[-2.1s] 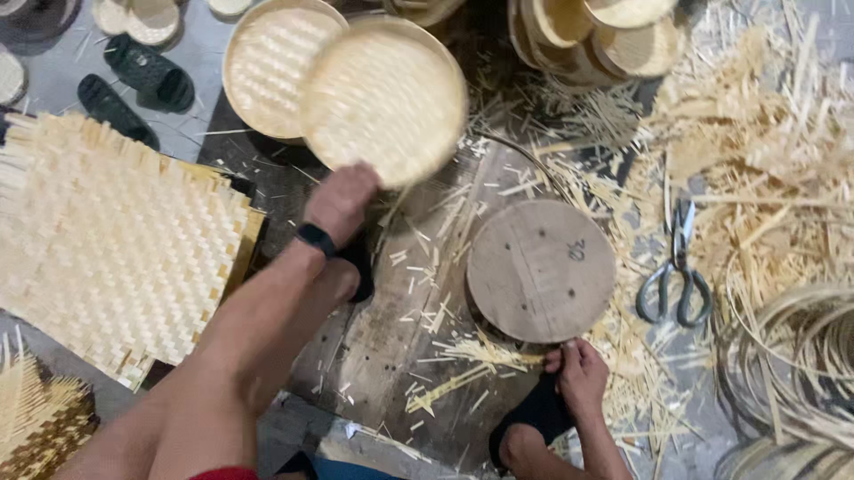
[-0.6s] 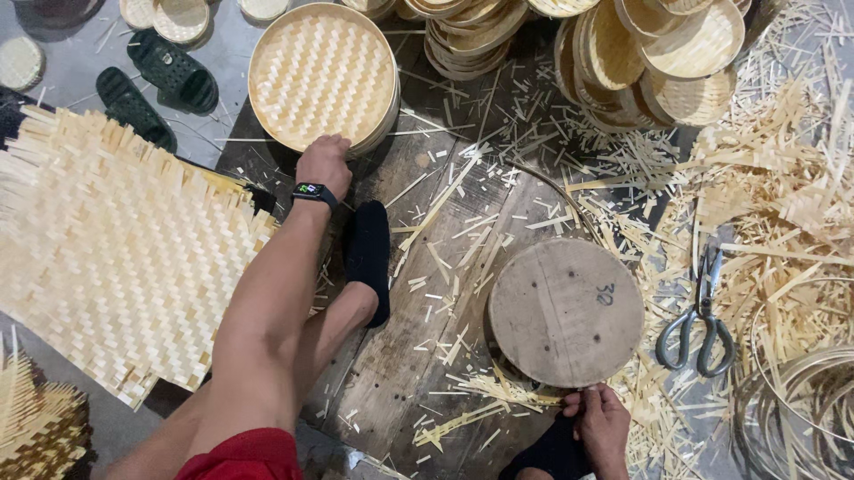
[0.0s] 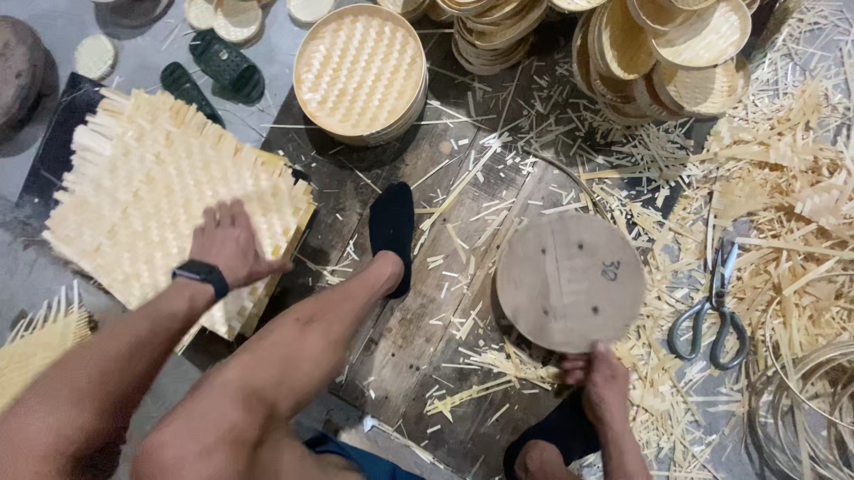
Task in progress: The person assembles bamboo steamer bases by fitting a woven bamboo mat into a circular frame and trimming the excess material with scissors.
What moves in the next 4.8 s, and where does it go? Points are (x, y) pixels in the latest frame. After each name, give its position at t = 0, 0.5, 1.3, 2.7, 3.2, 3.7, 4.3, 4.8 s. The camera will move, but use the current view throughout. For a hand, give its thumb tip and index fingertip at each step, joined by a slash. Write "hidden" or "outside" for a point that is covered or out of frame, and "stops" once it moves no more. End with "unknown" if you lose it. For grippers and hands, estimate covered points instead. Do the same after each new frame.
woven bamboo mat: (180, 211) (158, 213) (538, 294) (557, 283) (569, 282) (580, 282) (574, 294) (574, 294)
thin bamboo hoop: (830, 349) (830, 349) (830, 349) (830, 349) (830, 349) outside (673, 410) (630, 439)
left hand: (262, 218)/(262, 196) (199, 211)/(200, 202) (487, 276)/(476, 266) (524, 333)/(562, 316) (530, 351)/(574, 311) (554, 343)/(584, 302) (684, 328)/(691, 335) (657, 292)/(613, 357)
right hand: (599, 343)/(576, 355) (577, 365)/(560, 370) (611, 339)/(619, 334) (609, 339)/(611, 338) (658, 352)/(669, 350) outside/(841, 428) (764, 422)/(819, 401) (647, 383)/(662, 380)

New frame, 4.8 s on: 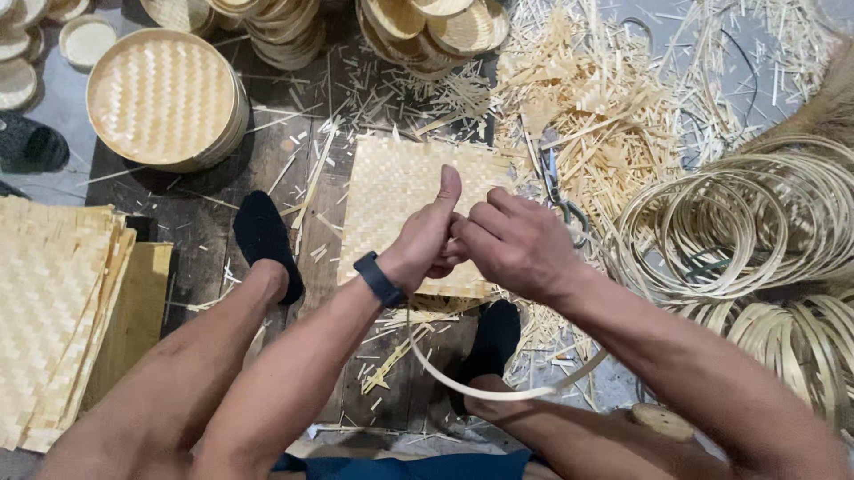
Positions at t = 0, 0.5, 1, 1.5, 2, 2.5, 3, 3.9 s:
thin bamboo hoop: (514, 313) (465, 227) (450, 200) (453, 255) (444, 199) (433, 184) (429, 219) (431, 228)
left hand: (443, 168)/(439, 239) (386, 166)/(403, 168) (355, 148)/(376, 166) (404, 196)/(416, 223) (349, 171)/(367, 179) (336, 164)/(347, 181) (365, 214)/(357, 200) (374, 221)/(366, 219)
right hand: (459, 242)/(466, 233) (532, 159)/(527, 155) (557, 163)/(519, 172) (507, 172)/(518, 204) (548, 181)/(518, 188) (541, 187)/(511, 201) (492, 225)/(499, 222) (494, 236)/(500, 233)

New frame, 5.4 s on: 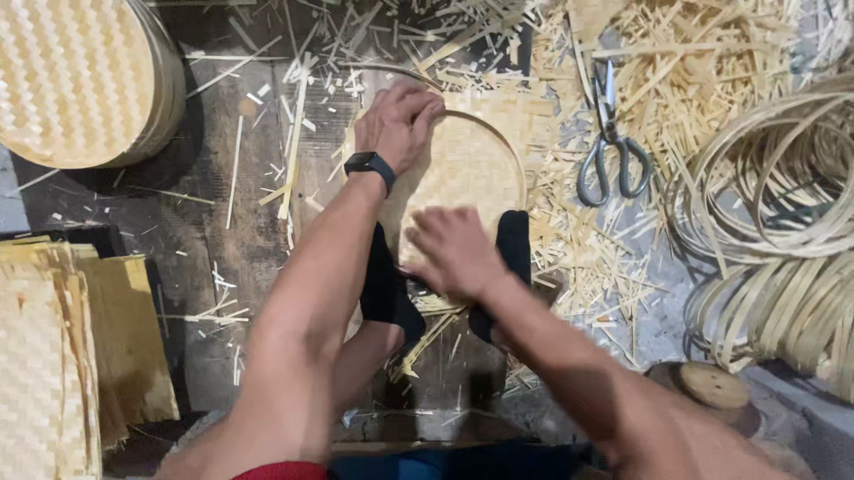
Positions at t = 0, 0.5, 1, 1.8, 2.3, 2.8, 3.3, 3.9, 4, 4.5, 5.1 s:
round wooden mold: hidden hidden hidden hidden hidden hidden (473, 229) (455, 220) (454, 221) (477, 214) (474, 209)
woven bamboo mat: (443, 191) (445, 189) (439, 190) (436, 206) (413, 181) (413, 181) (456, 220) (443, 212) (442, 210) (460, 205) (457, 204)
thin bamboo hoop: (444, 195) (442, 194) (436, 194) (436, 207) (413, 181) (413, 181) (455, 223) (443, 212) (442, 210) (460, 205) (457, 204)
large metal scissors: (608, 136) (608, 136) (608, 136) (608, 136) (608, 136) (608, 136) (608, 136) (608, 136) (608, 136) (608, 136) (632, 149)
left hand: (438, 103)/(436, 98) (437, 88)/(428, 100) (438, 95)/(423, 111) (358, 130)/(367, 152) (286, 149)/(296, 169) (328, 199)/(320, 196) (317, 210)/(340, 198) (458, 257)/(407, 221) (438, 251)/(408, 200) (434, 249)/(419, 202) (513, 222)/(482, 172)
right hand: (410, 270)/(410, 222) (466, 102)/(464, 96) (503, 112)/(496, 139) (373, 118)/(412, 133) (588, 172)/(610, 150) (531, 253)/(532, 239) (608, 205)/(566, 204) (481, 217)/(475, 180) (482, 225)/(479, 187) (503, 234)/(505, 191) (603, 195)/(639, 175)

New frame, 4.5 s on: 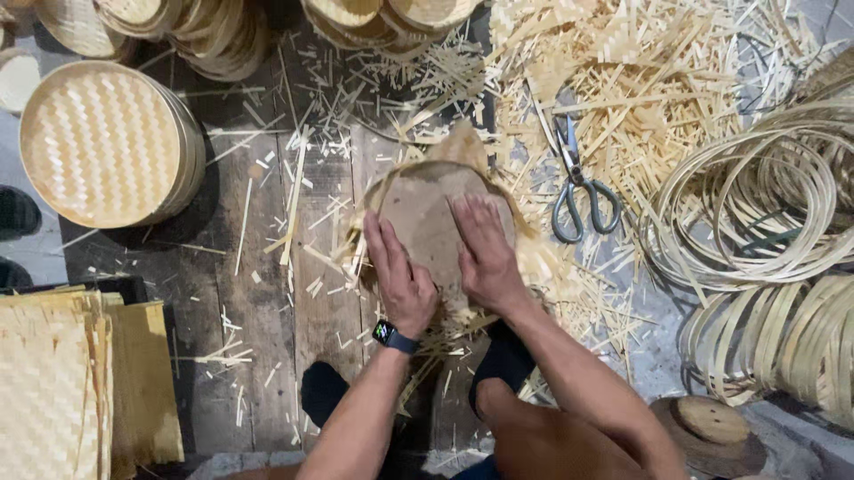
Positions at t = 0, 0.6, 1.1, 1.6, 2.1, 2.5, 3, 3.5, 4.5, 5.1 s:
woven bamboo mat: (438, 229) (442, 233) (433, 225) (430, 228) (432, 224) (433, 226) (430, 231) (431, 233) (423, 240) (422, 241)
thin bamboo hoop: (438, 229) (442, 233) (433, 225) (430, 228) (432, 224) (433, 226) (430, 231) (431, 233) (423, 240) (422, 241)
large metal scissors: (576, 179) (585, 171) (572, 227) (524, 230) (531, 231) (522, 216) (537, 216) (530, 205) (522, 210) (504, 198)
left hand: (407, 264)/(384, 220) (484, 241)/(451, 199) (479, 238)/(457, 195) (471, 243)/(457, 196) (468, 253)/(462, 201) (463, 257)/(466, 209) (457, 271)/(473, 226) (455, 281)/(473, 248) (464, 216)/(408, 208) (480, 236)/(430, 204)
right hand: (465, 246)/(458, 207) (572, 213)/(601, 192) (565, 265)/(573, 251) (533, 249)/(553, 239) (533, 244)/(548, 233) (535, 234)/(551, 236) (549, 229)/(560, 223) (563, 219)/(566, 205) (540, 217)/(551, 206) (534, 209)/(538, 194)

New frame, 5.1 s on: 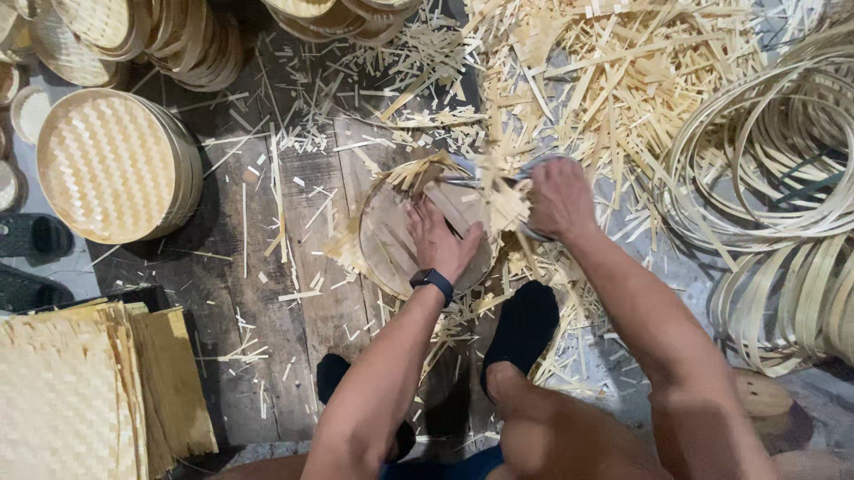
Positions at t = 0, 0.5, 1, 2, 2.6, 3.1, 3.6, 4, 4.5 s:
large metal scissors: (507, 183) (498, 178) (489, 175) (491, 174) (512, 179) (519, 187) (520, 174) (496, 175) (508, 196)
left hand: (478, 228)/(425, 197) (472, 253)/(441, 198) (467, 257)/(455, 204) (456, 275)/(463, 222) (454, 285)/(470, 251) (443, 298)/(456, 276) (456, 287)/(438, 255) (475, 238)/(424, 202) (476, 251)/(428, 203)
right hand: (538, 192)/(542, 176) (519, 194)/(542, 183) (508, 192)/(533, 170) (516, 183)/(526, 163) (535, 199)/(548, 184) (541, 199)/(557, 191) (537, 194)/(558, 190) (525, 194)/(534, 170) (537, 205)/(548, 196)

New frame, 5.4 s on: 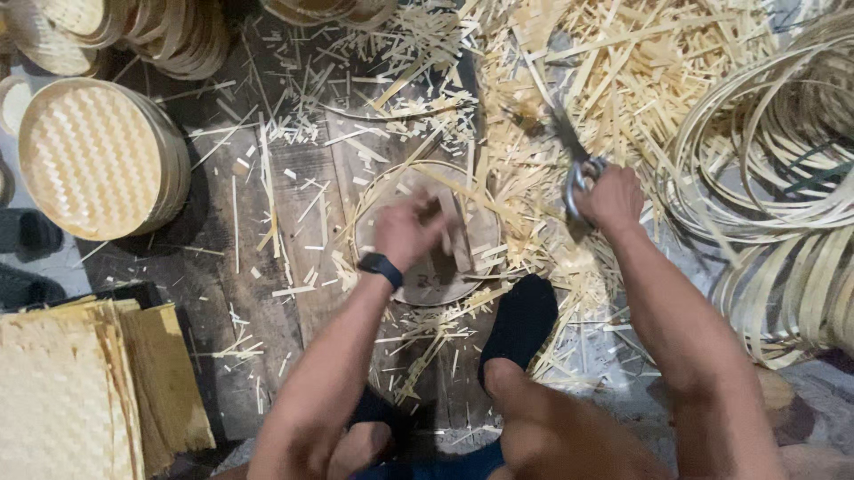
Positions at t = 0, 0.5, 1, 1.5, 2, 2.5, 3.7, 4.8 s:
round wooden mold: (427, 232) (423, 233) (437, 241) (443, 241) (435, 234) (436, 221) (463, 219) (450, 217)
thin bamboo hoop: (427, 232) (423, 233) (437, 241) (443, 241) (435, 234) (436, 221) (460, 212) (383, 208)
dark curved bamboo strip: (398, 116) (391, 117) (386, 135) (391, 126) (391, 126) (391, 126) (391, 126) hidden
left hand: (449, 218)/(427, 198) (404, 129)/(401, 129) (437, 171)/(428, 168) (431, 154)/(427, 152) (371, 220)/(363, 220) (393, 258)/(392, 270) (421, 247)/(410, 211) (287, 168)/(298, 178)
right hand: (569, 185)/(599, 182) (471, 168)/(493, 148) (495, 222)/(502, 220) (496, 222)/(504, 222) (498, 243)/(503, 241) (500, 245)/(497, 250) (447, 243)/(448, 236) (521, 233)/(497, 216)

